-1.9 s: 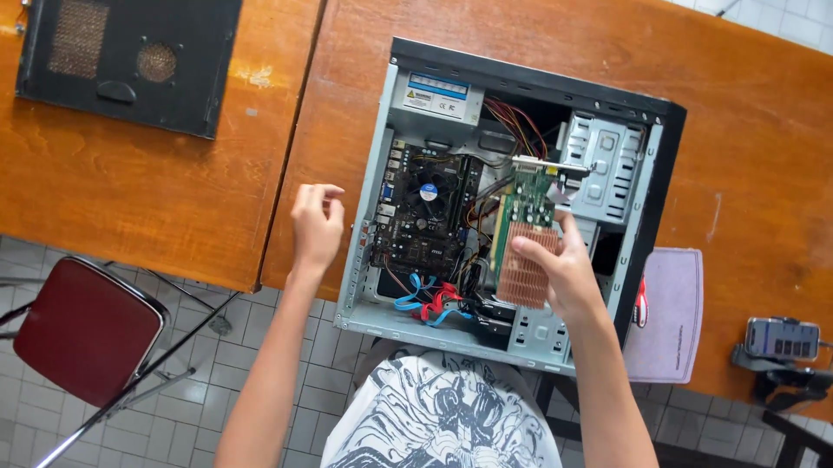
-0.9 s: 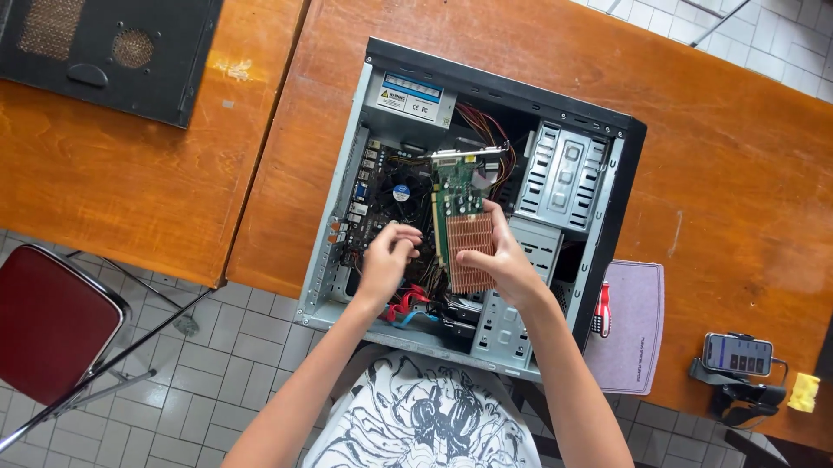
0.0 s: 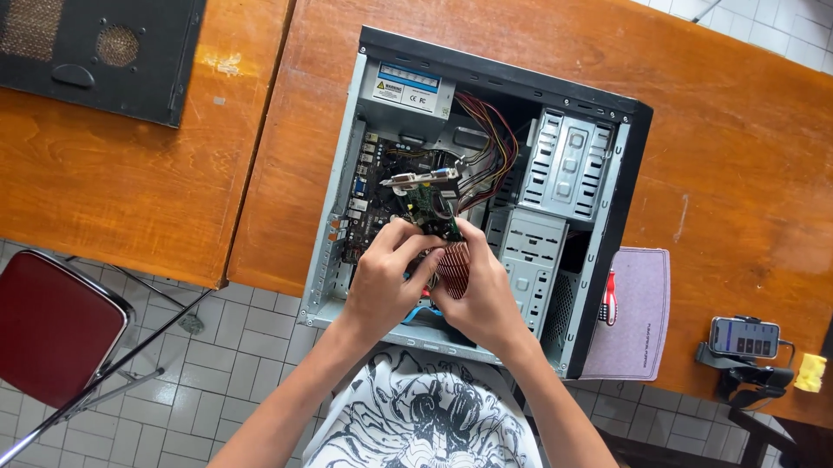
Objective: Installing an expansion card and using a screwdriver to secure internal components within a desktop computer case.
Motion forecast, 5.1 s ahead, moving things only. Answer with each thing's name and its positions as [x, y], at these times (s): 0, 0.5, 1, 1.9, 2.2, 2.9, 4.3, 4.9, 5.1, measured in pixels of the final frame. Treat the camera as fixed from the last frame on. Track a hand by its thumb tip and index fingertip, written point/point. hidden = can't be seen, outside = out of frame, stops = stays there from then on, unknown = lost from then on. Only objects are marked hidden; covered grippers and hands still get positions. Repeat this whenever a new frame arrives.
green expansion card with copper heatsink: [436, 227] [410, 264] [395, 287] [267, 180] [287, 189] [291, 194] [303, 193] stops
red and white screwdriver: [609, 299] [609, 299] [609, 299] [608, 288] [608, 292] [609, 292] [604, 283] stops
left hand: [443, 249]/[445, 244] [394, 228]/[394, 175] [379, 235]/[397, 230] [215, 206]/[215, 200] [238, 210]/[238, 208] [259, 216]/[251, 212] [438, 303]/[439, 291] stops
right hand: [444, 287]/[450, 224] [424, 320]/[421, 256] [433, 337]/[407, 267] [589, 297]/[612, 289] stops

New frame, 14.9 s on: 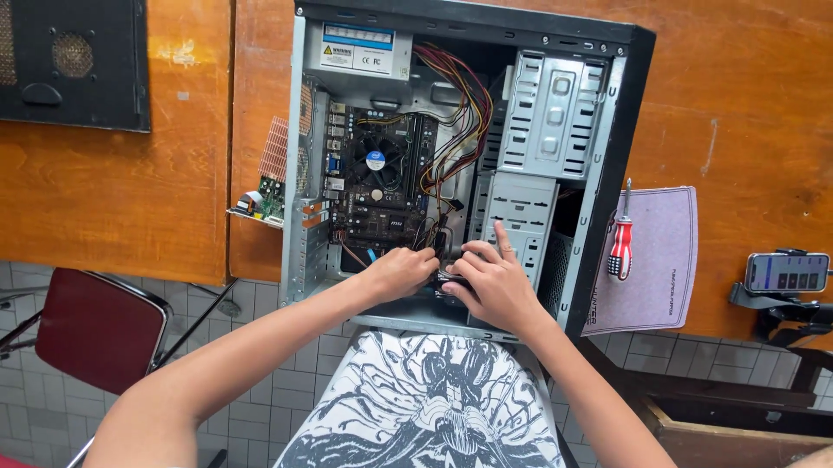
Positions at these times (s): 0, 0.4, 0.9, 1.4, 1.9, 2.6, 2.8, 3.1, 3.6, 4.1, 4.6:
multicolored power cable bundle: [454, 156] [457, 154] [456, 152] [456, 156] [456, 155] [456, 154] [457, 153] [458, 153] [456, 161] [461, 149] [566, 142]
left hand: [426, 275]/[430, 266] [405, 273]/[407, 265] [427, 277]/[426, 264] [425, 272]/[432, 263] [423, 285]/[426, 277] [414, 292]/[418, 281] [421, 295]/[422, 279] [421, 289]/[419, 280] [415, 262]/[411, 259] [425, 236]/[438, 233] [395, 219]/[397, 196]
right hand: [444, 283]/[452, 272] [444, 283]/[453, 272] [443, 283]/[451, 273] [444, 284]/[452, 274] [445, 282]/[452, 272] [444, 283]/[451, 274] [444, 282]/[451, 273] [445, 282]/[452, 274] [444, 283]/[451, 273] [430, 228]/[435, 186] [633, 67]/[599, 93]

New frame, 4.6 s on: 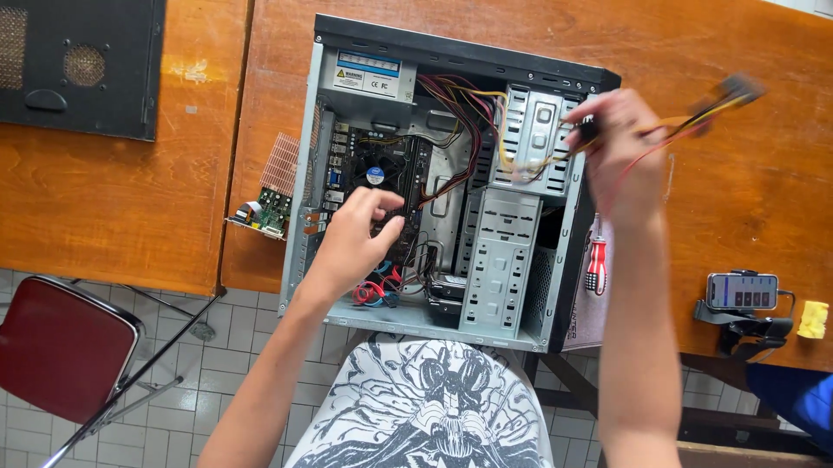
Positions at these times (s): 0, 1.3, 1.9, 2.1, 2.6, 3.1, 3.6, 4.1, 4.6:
multicolored power cable bundle: [553, 159] [529, 96] stops
red SATA cable: [376, 289] [391, 277] [361, 268] [364, 265] [429, 237] [427, 232] [402, 301] [411, 266] [406, 269]
left hand: [402, 223]/[403, 203] [375, 284]/[382, 290] [338, 223]/[358, 238] [326, 218]/[354, 231] [392, 266]/[390, 251] [389, 261]/[393, 258] [400, 270]/[406, 262] [408, 259]/[433, 252] [413, 256]/[421, 245]
right hand: [608, 97]/[581, 117] [490, 182]/[480, 170] [377, 294]/[372, 275] [389, 291]/[388, 279] [420, 247]/[417, 254] [416, 268]/[417, 264] [405, 327]/[407, 323] [421, 315]/[410, 301] [421, 306]/[414, 294]

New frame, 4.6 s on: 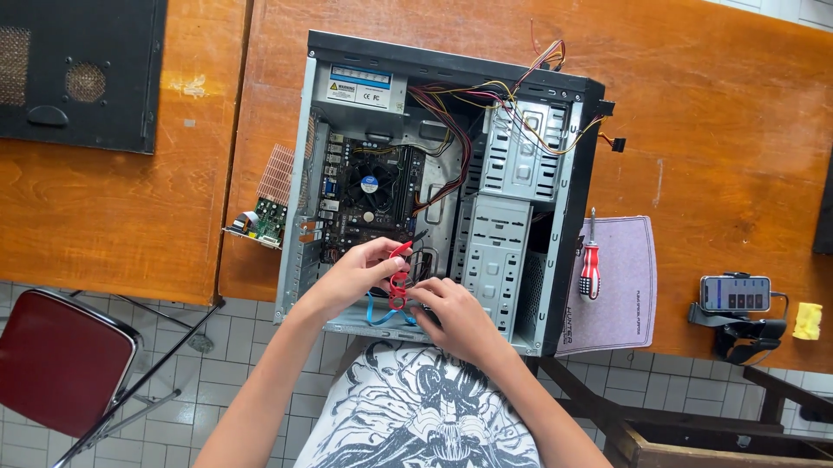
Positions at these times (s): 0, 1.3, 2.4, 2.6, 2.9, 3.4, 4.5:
red and white screwdriver: [591, 257] [591, 257] [591, 257] [591, 257] [591, 257] [586, 258] [616, 316]
red SATA cable: [398, 274] [399, 276] [417, 278] [413, 284] [387, 259] [357, 253] [345, 272]
left hand: [404, 261]/[413, 250] [403, 273]/[406, 256] [400, 290]/[408, 293] [393, 287]/[399, 292] [391, 295]/[398, 289] [360, 251]/[360, 254] [464, 309]/[460, 292]
right hand: [414, 310]/[407, 299] [393, 291]/[403, 270] [408, 319]/[420, 309] [409, 325]/[416, 312] [441, 315]/[434, 297] [583, 252]/[585, 244] [628, 352]/[649, 320]

